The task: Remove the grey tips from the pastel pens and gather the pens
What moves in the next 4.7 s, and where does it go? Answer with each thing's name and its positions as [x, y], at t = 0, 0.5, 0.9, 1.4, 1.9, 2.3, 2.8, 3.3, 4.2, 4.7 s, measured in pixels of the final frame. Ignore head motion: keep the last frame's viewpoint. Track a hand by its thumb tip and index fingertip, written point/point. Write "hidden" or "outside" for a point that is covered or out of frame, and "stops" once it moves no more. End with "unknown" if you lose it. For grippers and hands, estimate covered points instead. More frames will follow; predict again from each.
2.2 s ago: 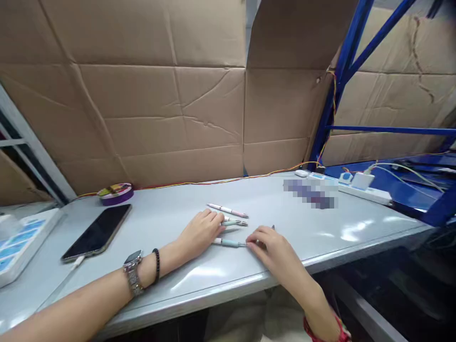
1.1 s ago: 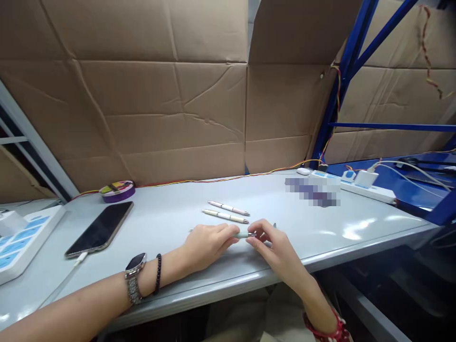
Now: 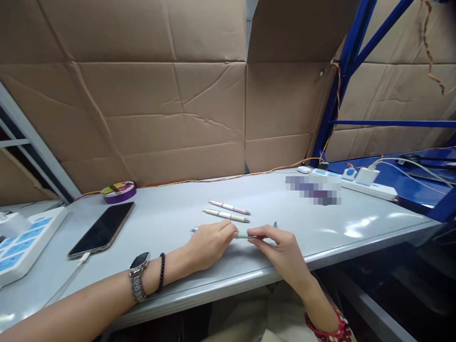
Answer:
pastel green pen: [229, 234] [230, 233] [226, 239] [217, 227] [216, 226] [216, 226] [202, 220] stops
pastel yellow pen: [227, 216] [227, 216] [227, 216] [227, 216] [227, 216] [227, 216] [226, 219] [221, 225] [222, 235] [219, 235]
grey pen tip: [252, 237] [251, 235] [248, 244] [266, 229] [282, 224] stops
grey pen tip: [247, 220] [247, 220] [247, 220] [247, 220] [247, 220] [247, 220] [246, 223] [244, 226] [248, 237] [243, 235]
left hand: [233, 233]/[234, 239] [233, 232]/[233, 239] [241, 246]/[225, 245] [231, 226]/[214, 236] [225, 215]/[226, 216] [227, 222]/[230, 222] [231, 236]/[230, 229] [233, 231]/[236, 224] [234, 240]/[236, 242] [235, 238]/[229, 243]
right hand: [251, 238]/[246, 234] [251, 235]/[250, 238] [248, 247]/[246, 247] [268, 232]/[268, 231] [285, 224]/[279, 220] [285, 223]/[281, 213] [249, 220]/[247, 224] [248, 230]/[243, 227] [248, 228]/[244, 229] [244, 235]/[236, 228]

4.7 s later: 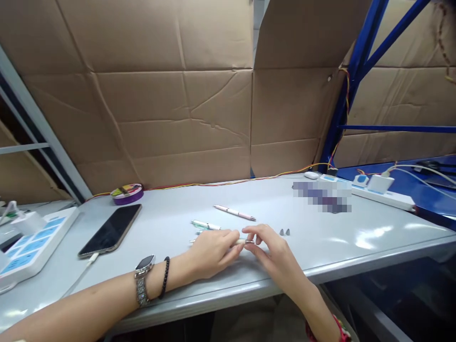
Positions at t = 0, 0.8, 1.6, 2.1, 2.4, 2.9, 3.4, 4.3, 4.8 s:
grey pen tip: [250, 242] [245, 244] [244, 244] [245, 244] [246, 243] [248, 242] [248, 241] [293, 215] [289, 224]
left hand: [241, 245]/[235, 249] [239, 245]/[224, 251] [237, 245]/[225, 250] [238, 244]/[224, 250] [240, 246]/[228, 250] [240, 245]/[229, 248] [237, 241]/[223, 247] [240, 244]/[236, 242] [242, 246]/[242, 246]
right hand: [250, 242]/[242, 235] [250, 245]/[244, 250] [246, 247]/[242, 246] [250, 246]/[243, 251] [245, 248]/[242, 243] [250, 242]/[246, 248] [253, 241]/[248, 248] [296, 221]/[292, 218] [293, 228]/[285, 219]

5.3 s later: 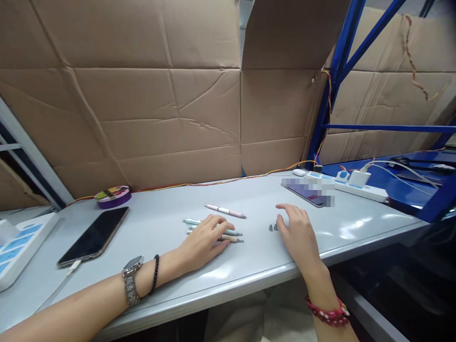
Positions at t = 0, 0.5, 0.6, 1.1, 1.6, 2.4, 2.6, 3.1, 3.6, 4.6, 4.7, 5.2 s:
pastel yellow pen: [218, 237] [226, 242] stops
pastel pink pen: [225, 211] [230, 211] [232, 213] [227, 214] [217, 226] [211, 232] [209, 233] [209, 234] [209, 233] [206, 235] stops
grey pen tip: [244, 217] [245, 216] [246, 216] [247, 214] hidden hidden hidden hidden [234, 233] [289, 220] stops
left hand: [229, 240]/[235, 233] [224, 237]/[234, 230] [225, 237]/[234, 229] [229, 234]/[231, 215] [226, 231]/[229, 232] [228, 235]/[222, 240] [227, 236]/[223, 238] [226, 236]/[224, 239] [225, 234]/[218, 243] [227, 242]/[219, 248] [227, 244]/[220, 250] [234, 249]/[222, 248]
right hand: [282, 216]/[276, 208] [249, 220]/[242, 222] [249, 220]/[243, 224] [250, 215]/[240, 211] [237, 223]/[231, 224] [234, 227]/[227, 227] [235, 229]/[225, 226] [235, 232]/[226, 226] [234, 236]/[228, 237] [291, 223]/[283, 214] [291, 223]/[282, 215] [295, 218]/[286, 213]

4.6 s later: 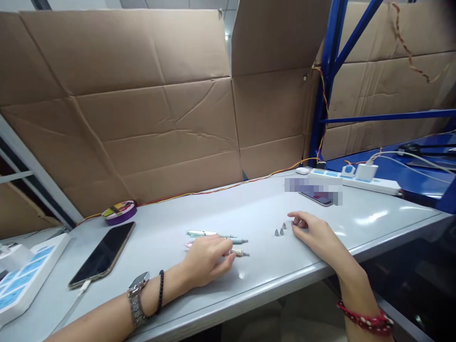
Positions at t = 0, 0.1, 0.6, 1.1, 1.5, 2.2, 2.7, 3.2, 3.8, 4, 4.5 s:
pastel pink pen: [209, 245] [209, 244] [209, 245] [205, 246] [203, 244] [210, 235] stops
grey pen tip: [276, 233] [276, 233] [276, 233] hidden hidden hidden hidden [277, 223] [250, 245] stops
left hand: [231, 251]/[224, 258] [231, 253]/[224, 259] [238, 259]/[226, 258] [234, 259]/[225, 264] [231, 245]/[230, 248] [234, 247]/[236, 242] [228, 250]/[230, 243] [230, 254]/[227, 255] [228, 248]/[231, 250] [228, 244]/[230, 248] [230, 244]/[229, 250]
right hand: [296, 225]/[287, 216] [296, 225]/[287, 217] [299, 219]/[290, 215] [276, 229]/[270, 225] [275, 228]/[271, 224] [279, 224]/[273, 221] [277, 225]/[275, 225] [279, 224]/[275, 222] [252, 248]/[246, 243] [251, 242]/[246, 240] [249, 245]/[244, 238]

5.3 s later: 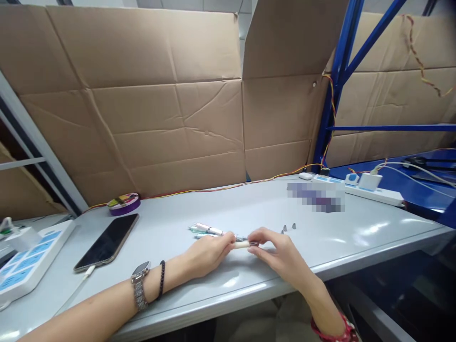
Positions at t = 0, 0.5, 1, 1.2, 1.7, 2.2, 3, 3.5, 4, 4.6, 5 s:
pastel yellow pen: [229, 245] [233, 247] [242, 245] [236, 249] [238, 249] [263, 241] [285, 218] stops
pastel pink pen: [217, 232] [217, 232] [217, 232] [217, 232] [217, 232] [217, 232] [226, 234] [232, 245] [230, 254] [226, 257] [225, 256]
grey pen tip: [254, 244] [255, 247] [262, 231] [257, 236] [259, 235] [283, 236] hidden hidden [309, 231] stops
grey pen tip: [282, 233] [282, 233] [282, 233] [282, 233] [282, 233] [282, 233] [282, 233] [281, 234] [263, 244] [255, 251] [251, 258]
left hand: [231, 245]/[233, 248] [231, 248]/[234, 244] [228, 311]/[242, 276] [223, 301]/[230, 281] [226, 304]/[231, 283] [234, 271]/[245, 270] [229, 235]/[231, 236] [235, 249]/[239, 249] [234, 251]/[242, 247] [238, 251]/[234, 251] [240, 256]/[231, 256]
right hand: [249, 247]/[247, 242] [246, 252]/[241, 241] [254, 234]/[246, 238] [247, 239]/[241, 243] [248, 239]/[243, 244] [268, 237]/[268, 233] [299, 218]/[297, 220] [283, 232]/[284, 237] [264, 244]/[261, 246] [257, 252]/[251, 253] [254, 261]/[249, 260]

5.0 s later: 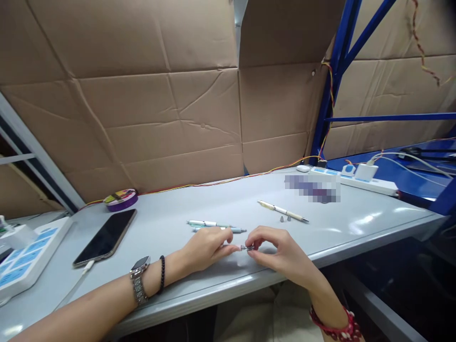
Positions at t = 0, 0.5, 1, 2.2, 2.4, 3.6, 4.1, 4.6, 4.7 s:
pastel pink pen: [222, 247] [220, 243] [221, 245] [221, 247] [222, 244] [237, 236] [238, 237] [293, 202] [289, 205]
grey pen tip: [249, 248] [243, 243] [245, 243] [243, 246] [246, 246] [260, 227] [261, 233] [313, 205] [311, 211]
left hand: [238, 247]/[229, 247] [235, 243]/[225, 250] [234, 241]/[225, 249] [234, 237]/[228, 246] [233, 236]/[229, 245] [224, 249]/[210, 251] [228, 251]/[212, 250] [229, 233]/[235, 225] [228, 233]/[234, 227]
right hand: [252, 251]/[247, 251] [242, 243]/[243, 247] [244, 244]/[241, 247] [242, 244]/[244, 251] [237, 254]/[232, 244] [250, 229]/[247, 231] [251, 233]/[246, 238] [307, 204]/[304, 203] [303, 209]/[298, 206]

